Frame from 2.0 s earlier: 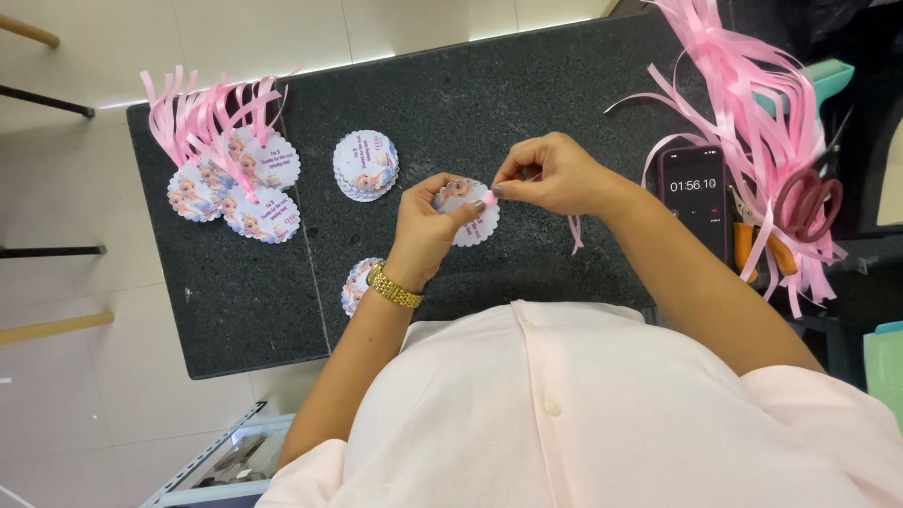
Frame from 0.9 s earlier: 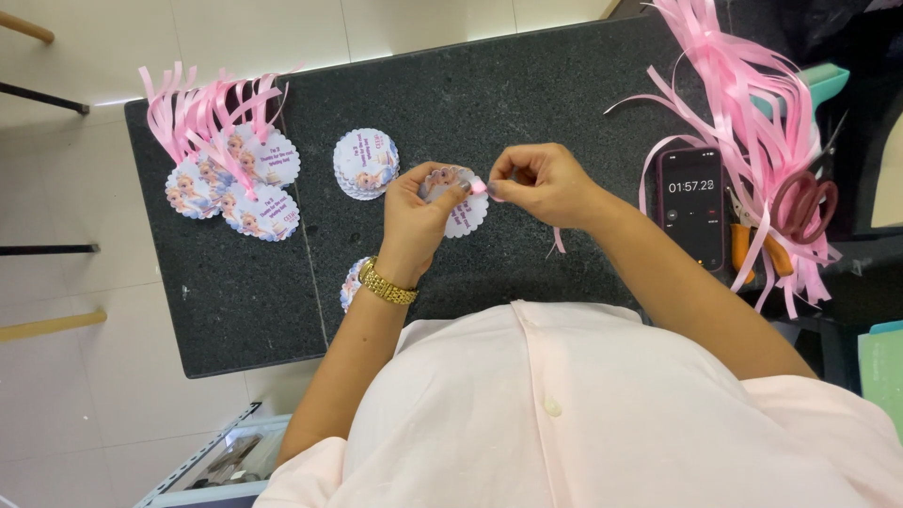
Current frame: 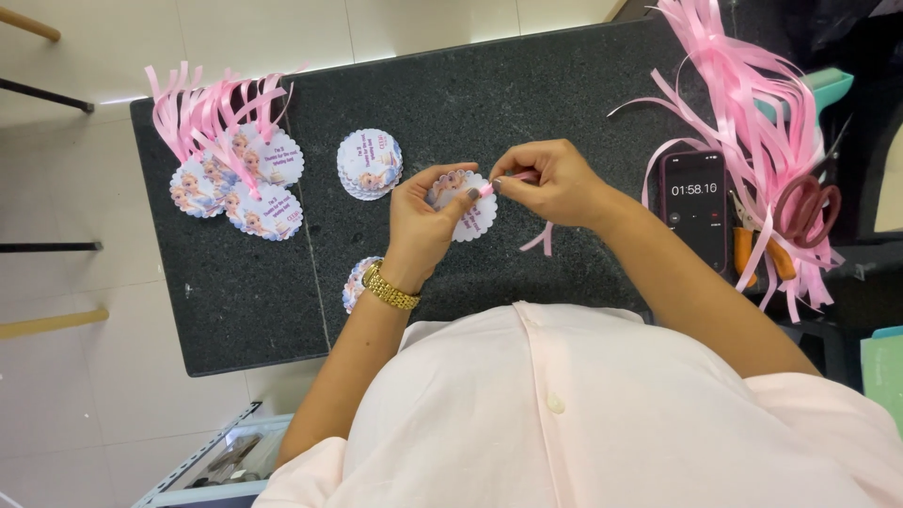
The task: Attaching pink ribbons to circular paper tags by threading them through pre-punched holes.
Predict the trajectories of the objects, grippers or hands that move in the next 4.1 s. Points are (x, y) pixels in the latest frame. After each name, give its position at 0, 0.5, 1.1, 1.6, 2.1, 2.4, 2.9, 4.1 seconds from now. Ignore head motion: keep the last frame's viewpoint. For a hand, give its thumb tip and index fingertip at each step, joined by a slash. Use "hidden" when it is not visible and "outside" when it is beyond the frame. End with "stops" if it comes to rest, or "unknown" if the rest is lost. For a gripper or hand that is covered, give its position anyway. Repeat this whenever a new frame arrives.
round scalloped paper tag with pink ribbon: (467, 206) (462, 209) (467, 224) (472, 241) (463, 261) (307, 198) (278, 205) (272, 210)
pink satin ribbon strip: hidden hidden hidden hidden hidden hidden (701, 108) (588, 69)
left hand: (480, 196)/(477, 170) (476, 203)/(477, 177) (480, 217)/(475, 191) (477, 235)/(474, 204) (453, 270)/(485, 229) (301, 202)/(285, 136) (293, 183)/(269, 164) (492, 42)/(515, 21)
right hand: (497, 184)/(494, 188) (497, 182)/(488, 192) (492, 191)/(490, 199) (492, 213)/(489, 233) (538, 111)/(523, 118) (686, 103)/(680, 98) (697, 102)/(696, 103) (682, 132)/(672, 118)

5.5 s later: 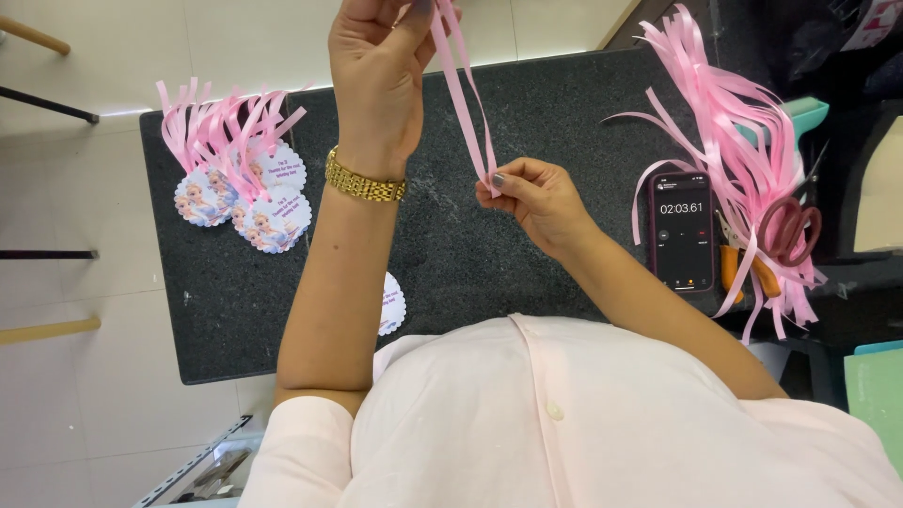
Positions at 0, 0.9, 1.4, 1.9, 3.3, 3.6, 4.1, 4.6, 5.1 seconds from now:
pink satin ribbon strip: (470, 113) (461, 107) (494, 151) (506, 197) (524, 205) (512, 211) (504, 229) (540, 239) (539, 248)
left hand: (428, 1)/outside (447, 11)/(431, 9) (498, 127)/(512, 101) (484, 169)/(499, 143) (484, 186)/(465, 161) (492, 175)/(488, 164) (478, 177)/(478, 168) (384, 211)/(376, 172) (368, 202)/(364, 181)
right hand: (494, 179)/(490, 183) (487, 184)/(492, 187) (496, 123)/(488, 104) (487, 159)/(491, 164) (505, 169)/(504, 173) (488, 176)/(490, 180) (480, 184)/(477, 179) (498, 197)/(497, 193) (499, 207)/(499, 204)

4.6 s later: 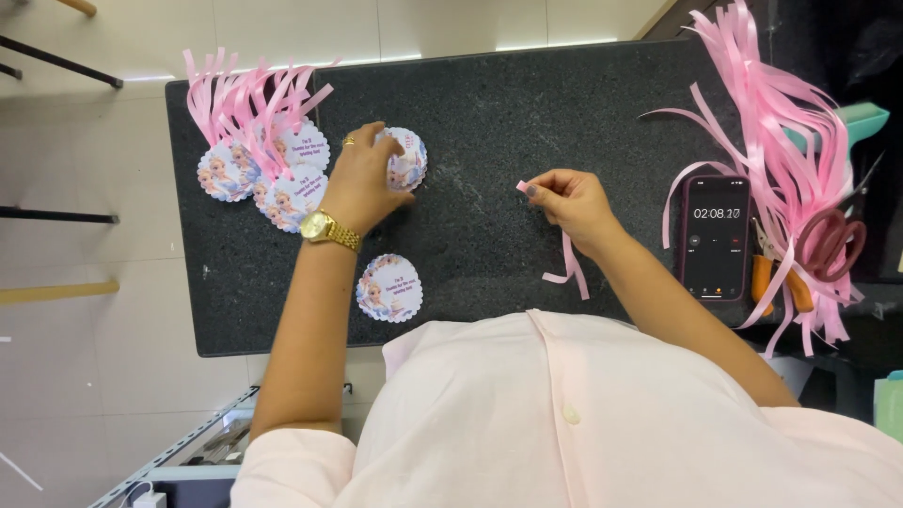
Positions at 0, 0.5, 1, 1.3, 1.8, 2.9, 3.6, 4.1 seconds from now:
pink satin ribbon strip: (566, 237) (563, 246) (568, 245) (554, 251) (566, 249) (571, 260) (559, 244) (565, 246)
round scalloped printed paper tag: (399, 157) (398, 157) (420, 186) (479, 186) (462, 180) (400, 158) (423, 145) (444, 155)
left hand: (407, 198)/(402, 157) (391, 188)/(388, 166) (397, 188)/(404, 171) (453, 209)/(470, 207) (435, 189)/(433, 152) (410, 195)/(404, 174) (391, 153)/(401, 150) (434, 166)/(442, 163)
right hand: (525, 190)/(524, 187) (525, 201)/(524, 198) (522, 201)/(521, 197) (493, 197)/(491, 194) (515, 189)/(511, 186) (517, 204)/(514, 202) (502, 185)/(499, 184) (511, 187)/(508, 185)

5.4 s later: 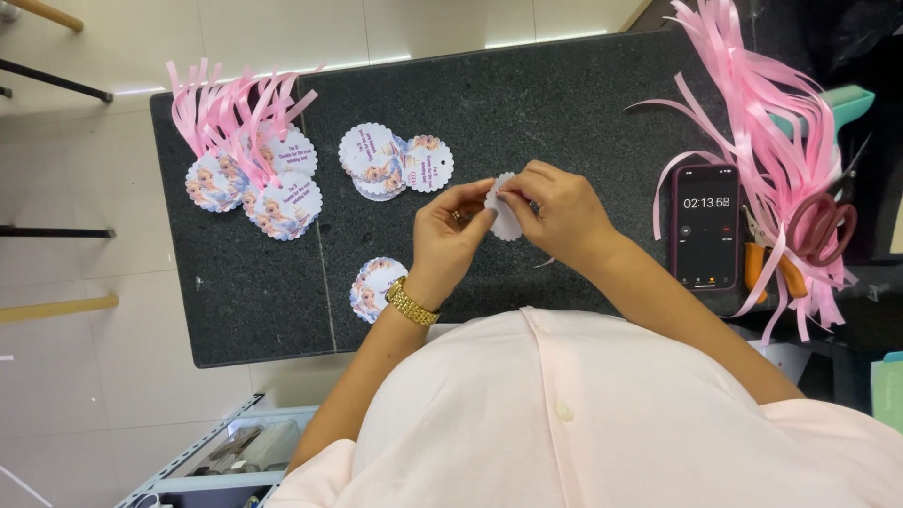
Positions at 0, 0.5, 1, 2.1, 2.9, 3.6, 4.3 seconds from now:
pink satin ribbon strip: (545, 258) (556, 258) (568, 259) (486, 190) (484, 191) (568, 265) (506, 203)
round scalloped printed paper tag: (505, 206) (507, 215) (493, 177) (484, 170) (479, 174) (482, 218) (487, 230)
left hand: (492, 209)/(492, 180) (491, 212)/(486, 197) (485, 208)/(500, 206) (481, 187)/(470, 187) (479, 189)/(471, 183) (496, 224)/(523, 198) (499, 206)/(505, 181)
right hand: (507, 193)/(505, 195) (503, 201)/(500, 205) (507, 196)/(508, 211) (505, 193)/(509, 219) (500, 194)/(494, 198) (505, 216)/(502, 234) (519, 222)/(505, 216)

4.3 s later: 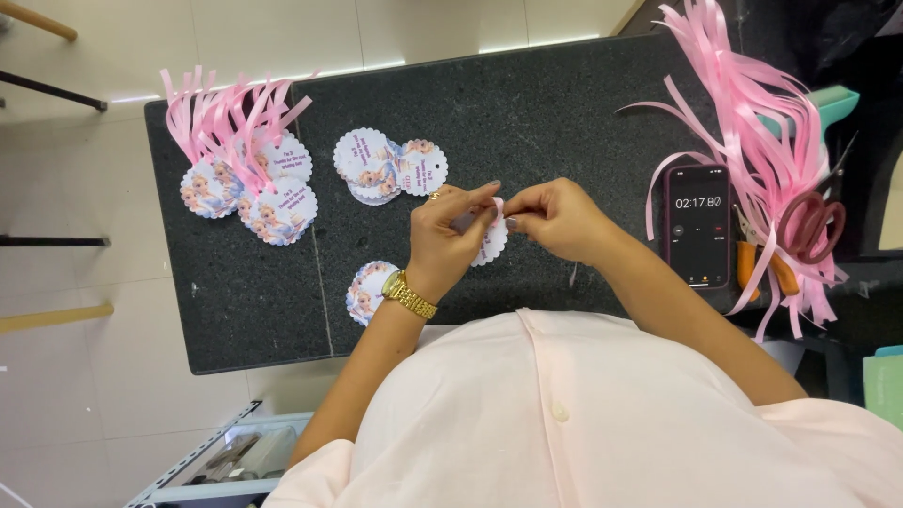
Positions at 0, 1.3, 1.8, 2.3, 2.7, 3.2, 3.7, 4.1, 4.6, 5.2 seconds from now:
pink satin ribbon strip: (499, 206) (497, 185) (492, 185) (501, 184) (503, 197) (504, 176) (498, 205) (485, 198) (485, 163) (552, 171)
round scalloped printed paper tag: (481, 233) (502, 252) (496, 233) (503, 234) (506, 243) (506, 240) (508, 239) (504, 246) (481, 253) (488, 223)
left hand: (493, 209)/(498, 184) (489, 227)/(482, 184) (489, 218)/(479, 185) (495, 211)/(485, 194) (493, 209)/(481, 187) (493, 206)/(497, 200) (488, 208)/(490, 205) (475, 189)/(480, 175) (491, 151)/(503, 147) (507, 223)/(499, 174)
right hand: (512, 225)/(499, 218) (506, 197)/(522, 161) (501, 207)/(502, 213) (506, 202)/(505, 205) (510, 198)/(511, 201) (508, 199)/(507, 203) (509, 196)/(509, 202) (506, 203)/(503, 206) (492, 224)/(483, 221) (507, 202)/(505, 191)

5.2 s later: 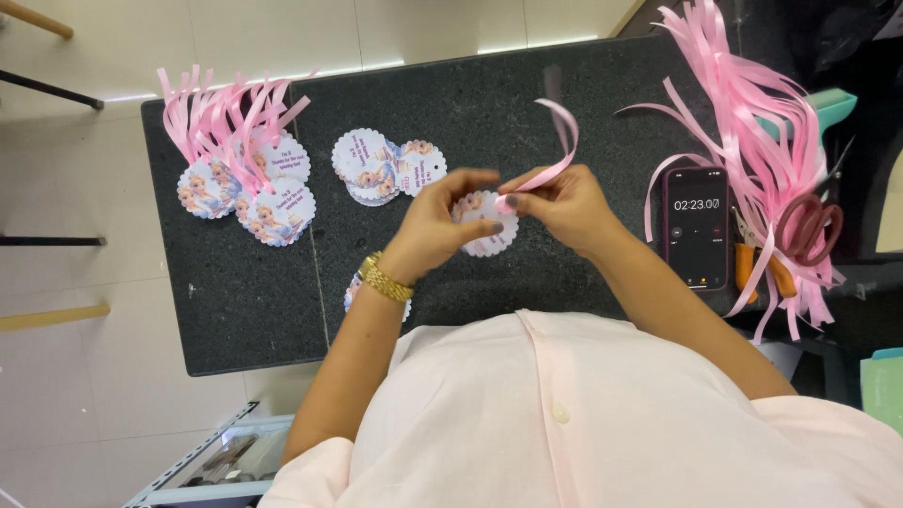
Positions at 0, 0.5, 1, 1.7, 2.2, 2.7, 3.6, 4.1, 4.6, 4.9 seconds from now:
pink satin ribbon strip: (550, 171) (540, 171) (554, 144) (534, 158) (501, 208) (506, 212) (525, 198) (528, 178) (495, 192) (492, 201)
round scalloped printed paper tag: (485, 223) (484, 212) (485, 210) (450, 193) (463, 191) (478, 199) (463, 201) (467, 207) (468, 214) (468, 220)
left hand: (504, 222)/(496, 173) (494, 204)/(491, 204) (488, 199)/(485, 205) (450, 201)/(467, 200) (481, 210)/(491, 213) (487, 205)/(496, 209) (462, 200)/(470, 205) (478, 202)/(471, 187) (486, 208)/(479, 189) (484, 219)/(481, 198)
right hand: (504, 201)/(503, 190) (503, 191)/(509, 180) (540, 143)/(544, 143) (612, 101)/(633, 72) (500, 199)/(498, 193) (502, 193)/(502, 201) (510, 201)/(501, 187) (510, 181)/(506, 174) (502, 194)/(496, 196) (501, 195)/(495, 198)

